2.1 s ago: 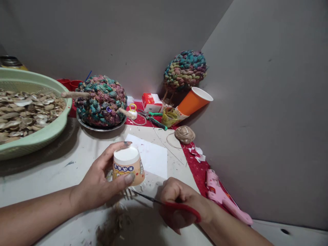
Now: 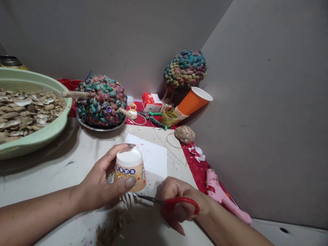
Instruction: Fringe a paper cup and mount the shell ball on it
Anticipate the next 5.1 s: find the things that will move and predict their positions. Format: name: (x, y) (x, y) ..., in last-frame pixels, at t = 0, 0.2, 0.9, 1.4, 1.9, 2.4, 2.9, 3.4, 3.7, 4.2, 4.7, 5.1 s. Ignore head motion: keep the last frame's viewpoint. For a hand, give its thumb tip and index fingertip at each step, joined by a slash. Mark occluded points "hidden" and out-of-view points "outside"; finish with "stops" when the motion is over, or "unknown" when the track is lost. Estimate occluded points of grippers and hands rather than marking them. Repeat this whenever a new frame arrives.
fringed printed paper cup: (130, 171) (131, 172) (124, 159) (124, 159) (125, 159) (125, 160) (126, 161) (127, 164) (127, 163) (126, 162) (127, 164) (128, 165)
red-handled scissors: (165, 203) (166, 204) (162, 205) (159, 202) (158, 202) (159, 202) (159, 204) (159, 206) (159, 207) (163, 204) (160, 206) (165, 205)
left hand: (133, 178)/(131, 150) (133, 181)/(132, 151) (126, 155)/(122, 139) (127, 154)/(122, 140) (127, 154)/(122, 140) (129, 155)/(123, 141) (131, 158)/(125, 143) (133, 163)/(127, 144) (132, 162)/(127, 142) (130, 160)/(126, 141) (132, 165)/(128, 143) (132, 169)/(129, 143)
right hand: (184, 215)/(179, 227) (183, 215)/(178, 226) (155, 234)/(176, 217) (150, 223)/(172, 215) (151, 222)/(172, 215) (151, 224)/(175, 215) (151, 226)/(176, 217) (151, 228)/(175, 216) (153, 231)/(175, 217) (164, 229)/(175, 225) (157, 231)/(180, 222) (174, 225)/(176, 230)

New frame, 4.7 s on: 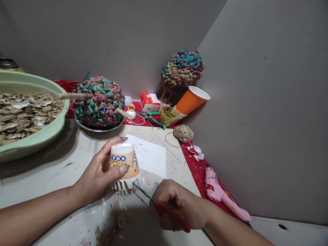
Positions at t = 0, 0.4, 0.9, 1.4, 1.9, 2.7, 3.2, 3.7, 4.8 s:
fringed printed paper cup: (125, 164) (126, 165) (125, 163) (118, 153) (121, 154) (123, 148) (124, 144) (126, 149) (127, 147)
red-handled scissors: (159, 206) (163, 204) (165, 195) (154, 199) (158, 182) (165, 179) (159, 178) (159, 183) (170, 180)
left hand: (129, 165)/(126, 144) (130, 169)/(127, 143) (128, 161)/(127, 144) (120, 146)/(122, 137) (117, 146)/(118, 142) (124, 154)/(112, 137) (127, 152)/(115, 135) (131, 161)/(123, 139) (123, 147)/(117, 133)
right hand: (155, 230)/(178, 222) (172, 224)/(174, 229) (173, 206)/(182, 222) (155, 232)/(171, 214) (158, 199)/(163, 200) (158, 201)/(168, 198) (147, 196)/(170, 196) (150, 199)/(171, 200) (171, 196)/(174, 203)

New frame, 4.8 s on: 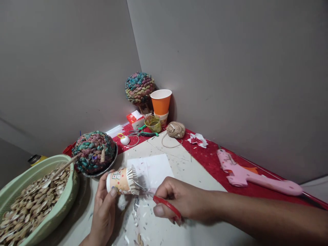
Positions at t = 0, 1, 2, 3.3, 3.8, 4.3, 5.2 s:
fringed printed paper cup: (122, 181) (121, 184) (122, 188) (123, 189) (124, 191) (124, 191) (121, 189)
red-handled scissors: (155, 198) (155, 203) (158, 215) stops
right hand: (150, 215)/(173, 219) (155, 226)/(177, 216) (164, 238)/(179, 224) (171, 233)/(182, 222) (171, 234)/(180, 224) (174, 231)/(182, 226) (172, 230)/(181, 225)

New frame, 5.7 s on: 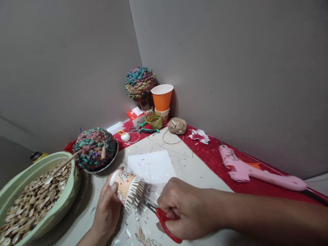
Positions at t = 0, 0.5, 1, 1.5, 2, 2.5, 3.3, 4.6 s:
fringed printed paper cup: (126, 188) (127, 186) (127, 186) (127, 186) (128, 186) (129, 187) (125, 194) (129, 179)
red-handled scissors: (158, 213) (158, 212) (158, 211) (158, 211) (158, 209) (158, 209) (160, 210) (160, 202)
left hand: (115, 182)/(120, 170) (117, 180)/(123, 169) (117, 180)/(121, 167) (116, 180)/(120, 167) (116, 181)/(120, 167) (117, 182)/(120, 168) (115, 176)/(125, 175) (119, 184)/(120, 168)
right hand: (172, 222)/(180, 219) (171, 224)/(178, 219) (171, 224)/(181, 218) (171, 226)/(182, 219) (169, 225)/(181, 219) (170, 224)/(181, 220) (160, 242)/(185, 218) (160, 227)/(182, 211)

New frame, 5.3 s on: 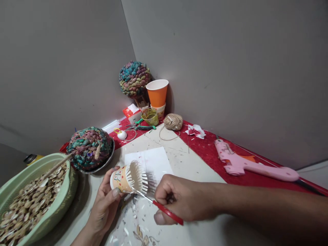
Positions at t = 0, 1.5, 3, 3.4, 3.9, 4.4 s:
fringed printed paper cup: (128, 178) (127, 177) (121, 174) (116, 174) (110, 184) (111, 184)
red-handled scissors: (155, 203) (156, 199) (157, 173) (151, 166) (155, 171) (156, 170)
left hand: (118, 187)/(117, 169) (116, 187)/(115, 168) (110, 177)/(112, 168) (108, 175)/(113, 173) (115, 181)/(117, 182) (115, 181)/(117, 184)
right hand: (153, 238)/(178, 210) (155, 221)/(175, 218) (146, 192)/(173, 185) (156, 172)/(158, 169) (158, 179)/(164, 175) (161, 178)/(164, 175)

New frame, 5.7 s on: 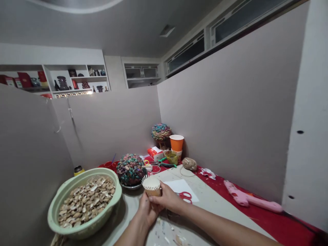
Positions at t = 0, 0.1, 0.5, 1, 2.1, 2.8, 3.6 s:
fringed printed paper cup: (152, 187) (153, 184) (162, 173) (161, 176) (151, 184) (151, 188) (156, 190)
left hand: (152, 182)/(156, 181) (152, 181)/(156, 181) (158, 181)/(157, 181) (159, 187)/(153, 178) (160, 189)/(151, 183) (163, 192)/(153, 185) (166, 196)/(156, 186)
right hand: (150, 199)/(148, 184) (150, 195)/(150, 184) (157, 180)/(158, 173) (157, 183)/(156, 173) (155, 199)/(153, 186) (160, 202)/(153, 187) (167, 187)/(165, 180)

